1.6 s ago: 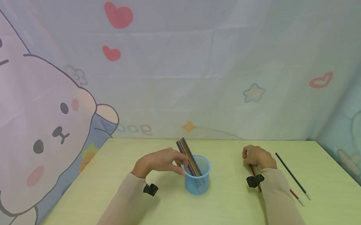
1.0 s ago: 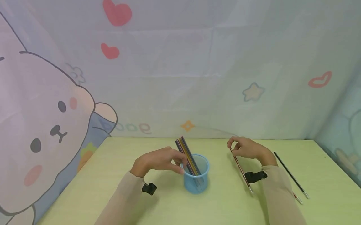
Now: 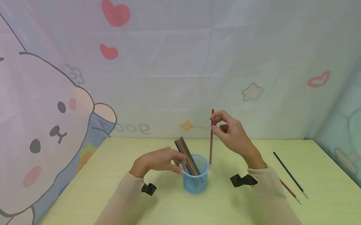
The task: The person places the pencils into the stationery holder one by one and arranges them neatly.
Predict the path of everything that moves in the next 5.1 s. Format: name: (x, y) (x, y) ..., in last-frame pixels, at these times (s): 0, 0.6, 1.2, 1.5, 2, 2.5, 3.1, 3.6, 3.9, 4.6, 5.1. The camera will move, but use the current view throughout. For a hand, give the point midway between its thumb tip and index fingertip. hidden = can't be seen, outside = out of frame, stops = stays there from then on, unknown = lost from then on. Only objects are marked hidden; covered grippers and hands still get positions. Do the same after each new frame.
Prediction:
red striped pencil: (212, 139) (204, 140) (195, 157) stops
red striped pencil: hidden (276, 194) (276, 194) (276, 194) (276, 194) (276, 194) (276, 194) (273, 189) (265, 185) (249, 178) (230, 156)
right hand: (209, 124) (200, 125) (188, 143) (189, 142) (203, 135) (225, 140) (247, 155) (253, 162) (248, 163) (231, 147) (228, 129)

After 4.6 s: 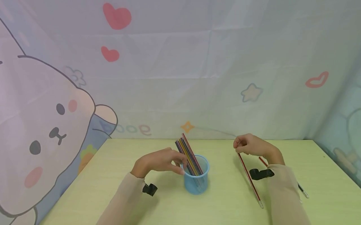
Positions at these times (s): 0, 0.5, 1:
red striped pencil: (250, 179) (231, 156) (220, 139)
right hand: (231, 148) (228, 129) (226, 116)

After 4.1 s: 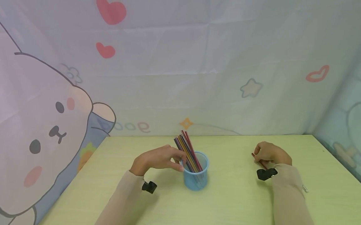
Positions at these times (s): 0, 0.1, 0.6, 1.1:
red striped pencil: (271, 173) (268, 173) (236, 156) (214, 141)
right hand: (250, 156) (246, 156) (221, 136) (212, 119)

